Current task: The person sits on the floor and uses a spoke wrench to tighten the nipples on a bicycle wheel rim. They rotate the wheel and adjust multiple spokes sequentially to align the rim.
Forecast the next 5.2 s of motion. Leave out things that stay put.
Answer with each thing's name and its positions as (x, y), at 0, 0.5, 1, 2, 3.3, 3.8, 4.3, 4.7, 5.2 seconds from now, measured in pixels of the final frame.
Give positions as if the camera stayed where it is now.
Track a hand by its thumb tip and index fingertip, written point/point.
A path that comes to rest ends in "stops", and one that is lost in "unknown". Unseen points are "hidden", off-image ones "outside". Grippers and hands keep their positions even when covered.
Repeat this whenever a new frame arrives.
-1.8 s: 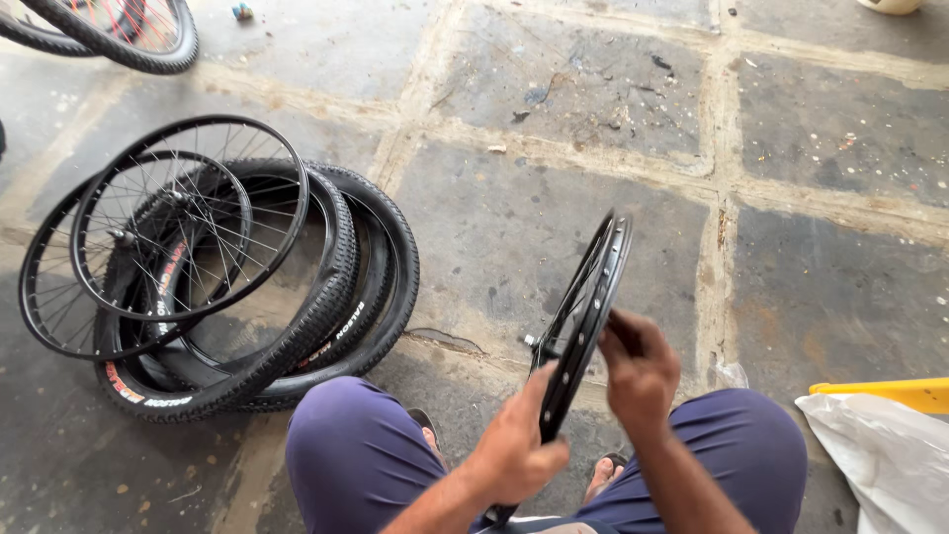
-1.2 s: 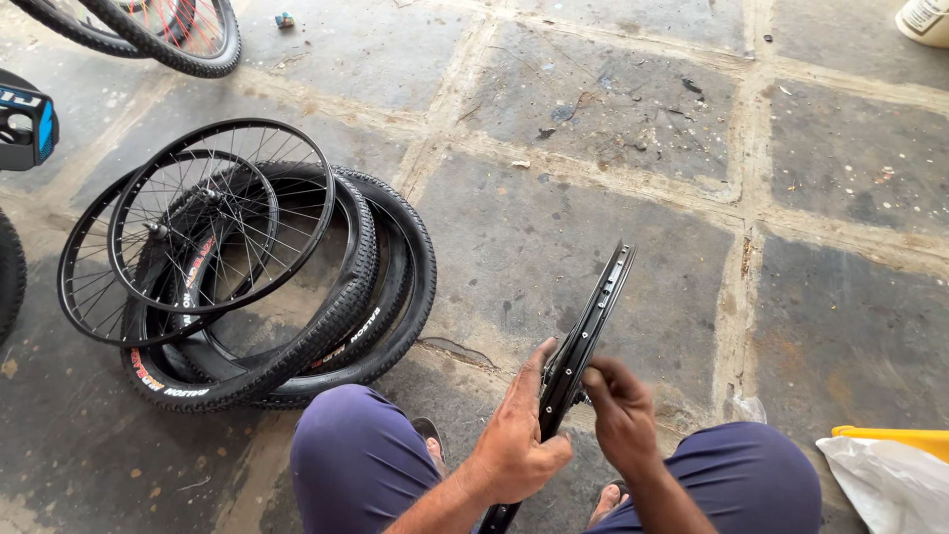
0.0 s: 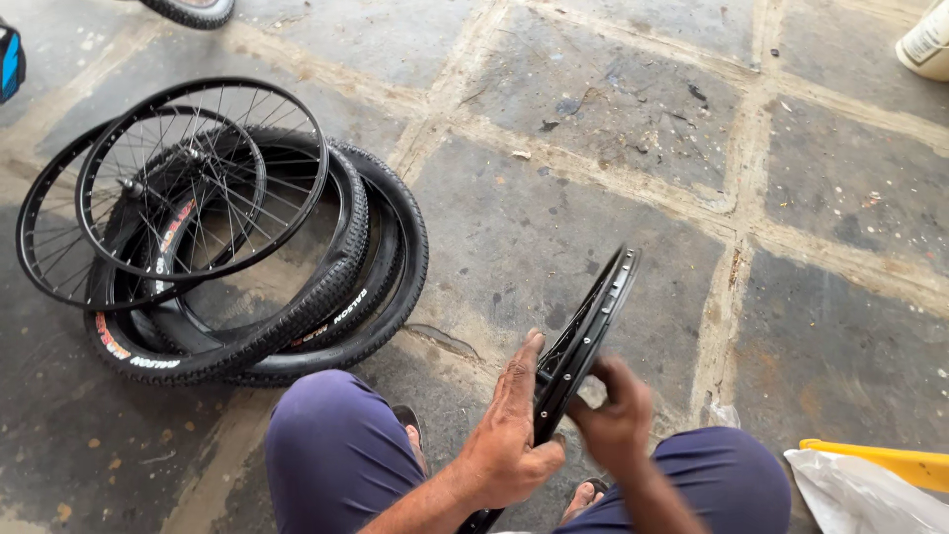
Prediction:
left hand: (551, 443)/(527, 335) (557, 443)/(534, 335) (562, 448)/(536, 338) (558, 445)/(535, 340) (548, 493)/(557, 409) (545, 468)/(556, 375) (552, 456)/(547, 350) (555, 460)/(544, 353) (552, 484)/(541, 376)
right hand: (554, 389)/(572, 358) (545, 370)/(558, 341) (556, 378)/(589, 374) (564, 388)/(566, 366) (582, 364)/(593, 352) (633, 350)/(630, 338) (600, 365)/(575, 346) (565, 378)/(598, 383) (609, 375)/(591, 359)

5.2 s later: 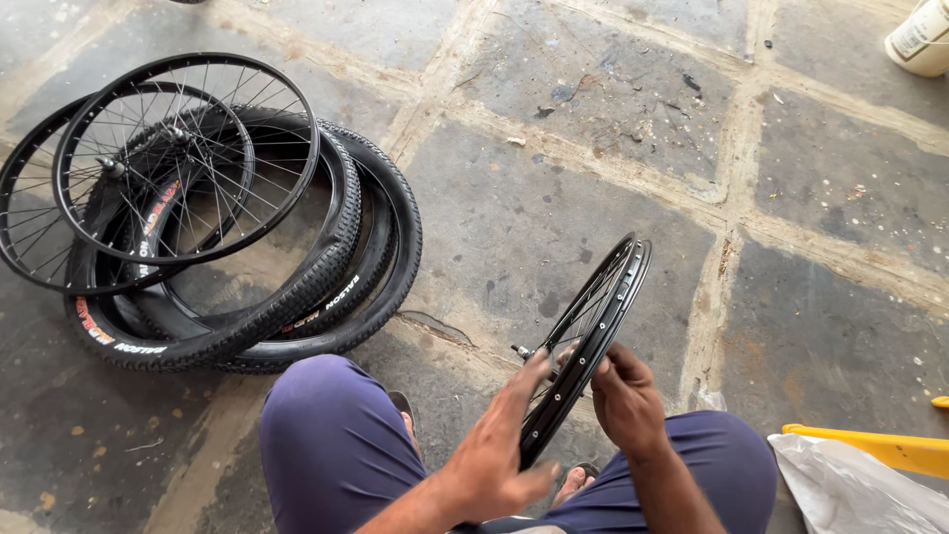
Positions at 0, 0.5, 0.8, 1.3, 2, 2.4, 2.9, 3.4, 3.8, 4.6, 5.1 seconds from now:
black spoked bicycle wheel: (572, 359) (560, 354) (562, 350) (565, 354) (564, 353) (554, 349) (562, 353) stops
left hand: (546, 468)/(536, 362) (558, 431)/(541, 334) (573, 436)/(520, 337) (579, 444)/(521, 338) (572, 436)/(519, 336) (565, 427)/(517, 331) (576, 439)/(518, 336) (575, 430)/(518, 331) (573, 429)/(514, 328) (579, 439)/(519, 334) (575, 439)/(519, 340)
right hand: (603, 362)/(585, 346) (570, 386)/(564, 360) (563, 399)/(546, 351) (548, 385)/(574, 385) (572, 405)/(544, 372) (540, 384)/(545, 355) (587, 393)/(578, 366) (557, 388)/(584, 354) (575, 382)/(566, 356) (580, 384)/(561, 354) (541, 382)/(576, 374)

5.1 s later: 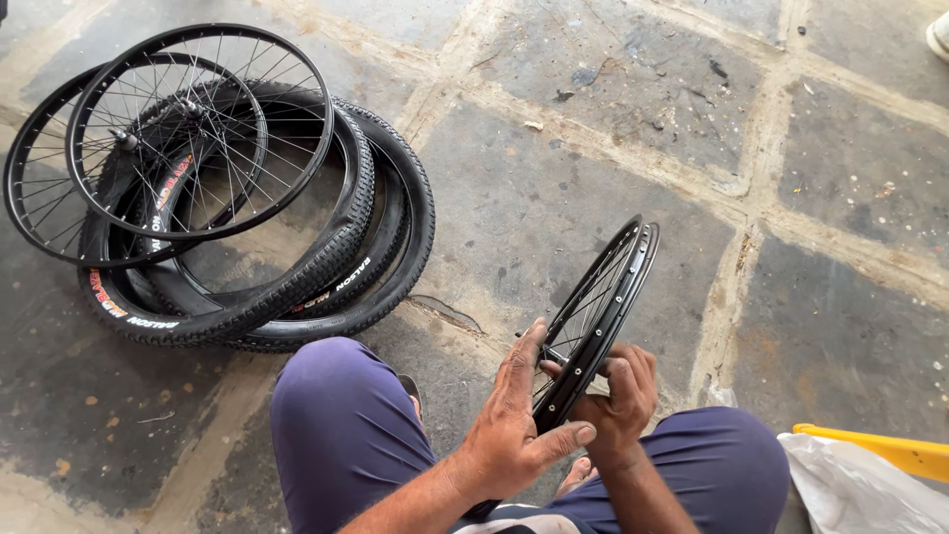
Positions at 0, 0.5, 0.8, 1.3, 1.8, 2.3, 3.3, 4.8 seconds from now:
small metal spoke wrench: hidden hidden hidden (622, 320) (578, 383) hidden hidden hidden
left hand: (586, 432)/(532, 329) (591, 439)/(534, 330) (584, 437)/(533, 333) (544, 425)/(540, 355) (588, 424)/(540, 321) (594, 432)/(542, 324) (601, 433)/(548, 326) (592, 433)/(543, 327)
right hand: (551, 373)/(587, 366) (582, 395)/(563, 343) (567, 379)/(590, 362) (632, 341)/(628, 323) (575, 378)/(565, 330) (569, 385)/(570, 349) (603, 396)/(575, 365) (552, 390)/(541, 358)

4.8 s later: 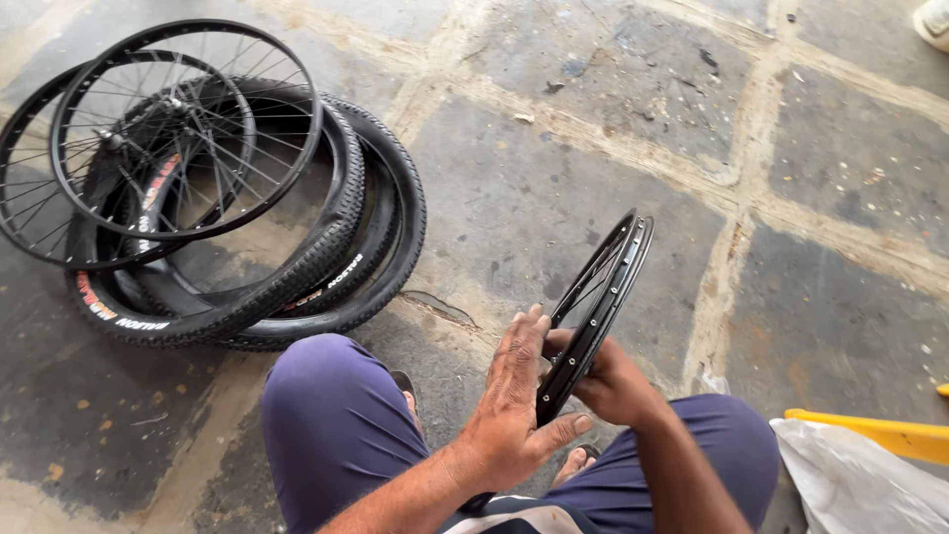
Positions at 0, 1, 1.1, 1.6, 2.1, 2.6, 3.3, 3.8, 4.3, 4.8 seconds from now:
black spoked bicycle wheel: (574, 340) (572, 336) (574, 334) (575, 336) (566, 333) (560, 331) (557, 331) (559, 330) (563, 332) (567, 333)
left hand: (585, 423)/(535, 319) (583, 416)/(529, 314) (589, 412)/(532, 314) (592, 417)/(536, 316) (548, 431)/(544, 364) (578, 408)/(528, 312) (576, 409)/(512, 309) (578, 417)/(517, 312) (579, 415)/(520, 313) (584, 419)/(525, 315)
right hand: (545, 381)/(534, 350) (571, 364)/(572, 345) (587, 363)/(575, 341) (570, 356)/(575, 337) (614, 315)/(613, 310) (578, 349)/(556, 333) (529, 353)/(525, 334) (538, 356)/(571, 362) (555, 383)/(548, 339) (539, 355)/(554, 322)

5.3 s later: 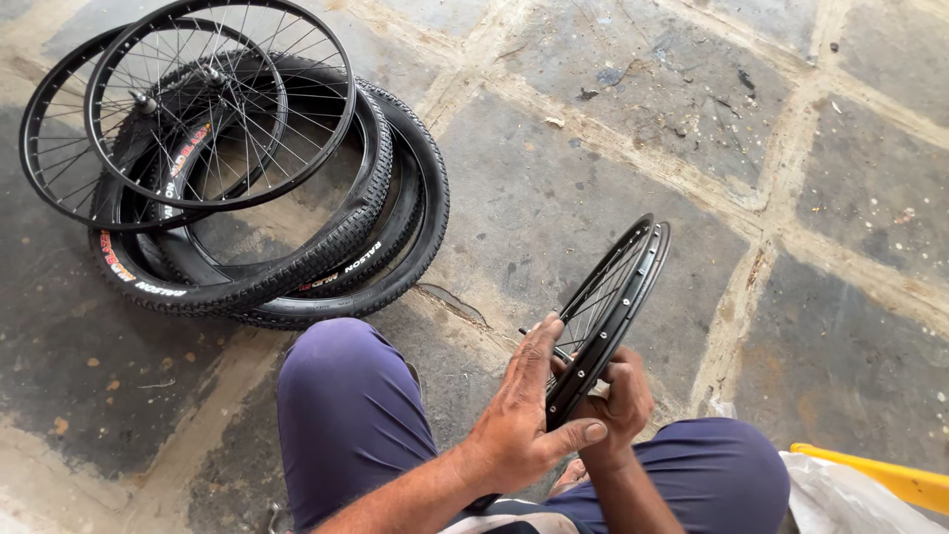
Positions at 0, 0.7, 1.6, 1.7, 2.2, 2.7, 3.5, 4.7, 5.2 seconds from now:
small metal spoke wrench: hidden hidden hidden hidden hidden hidden (599, 391) hidden (611, 371)
left hand: (596, 430)/(546, 324) (600, 430)/(550, 323) (591, 425)/(539, 320) (594, 425)/(541, 319) (595, 432)/(546, 324) (595, 433)/(545, 324) (595, 437)/(548, 330) (548, 469)/(545, 403) (550, 473)/(546, 405)
right hand: (562, 363)/(595, 369) (564, 353)/(602, 367) (573, 376)/(572, 356) (586, 374)/(571, 349) (571, 371)/(599, 373) (576, 385)/(574, 354) (551, 362)/(602, 368) (609, 345)/(588, 319) (572, 344)/(607, 361)

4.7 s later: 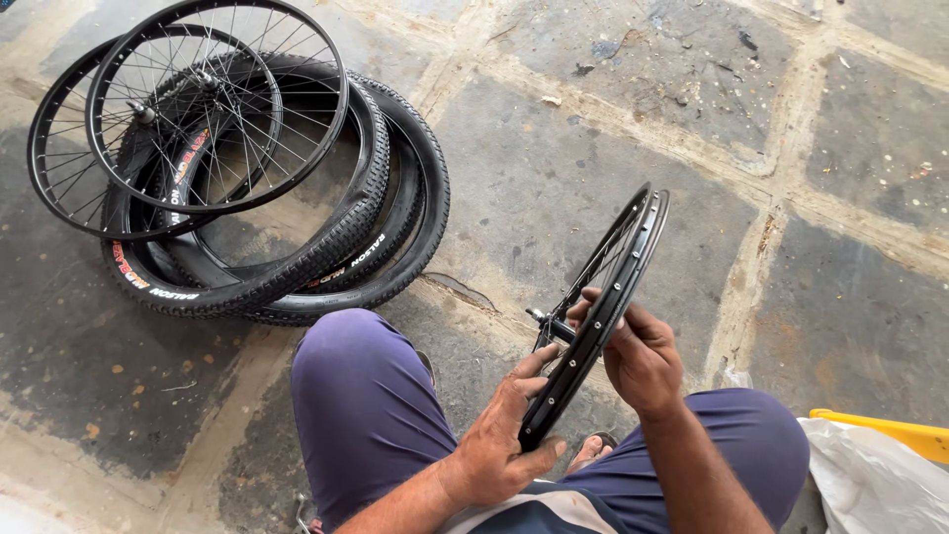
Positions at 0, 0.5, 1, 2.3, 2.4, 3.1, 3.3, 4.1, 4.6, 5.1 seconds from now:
black spoked bicycle wheel: (581, 326) (591, 331) (584, 334) (578, 317) (577, 318) (570, 310) (560, 319) (559, 325) (574, 318) (588, 317)
small metal spoke wrench: hidden (621, 347) (631, 318) hidden hidden (589, 335) (590, 326) hidden hidden hidden
left hand: (562, 446)/(555, 381) (564, 450)/(557, 383) (528, 456)/(539, 383) (601, 381)/(554, 288) (597, 382)/(556, 289) (587, 374)/(540, 285) (584, 374)/(540, 287) (579, 378)/(530, 285) (595, 388)/(544, 290) (605, 392)/(556, 290)
right hand: (617, 320)/(594, 296) (580, 322)/(616, 336) (637, 321)/(639, 304) (592, 345)/(587, 309) (587, 349)/(589, 305) (576, 335)/(586, 325) (583, 332)/(584, 319) (585, 321)/(561, 305) (573, 369)/(583, 339) (579, 337)/(609, 325)

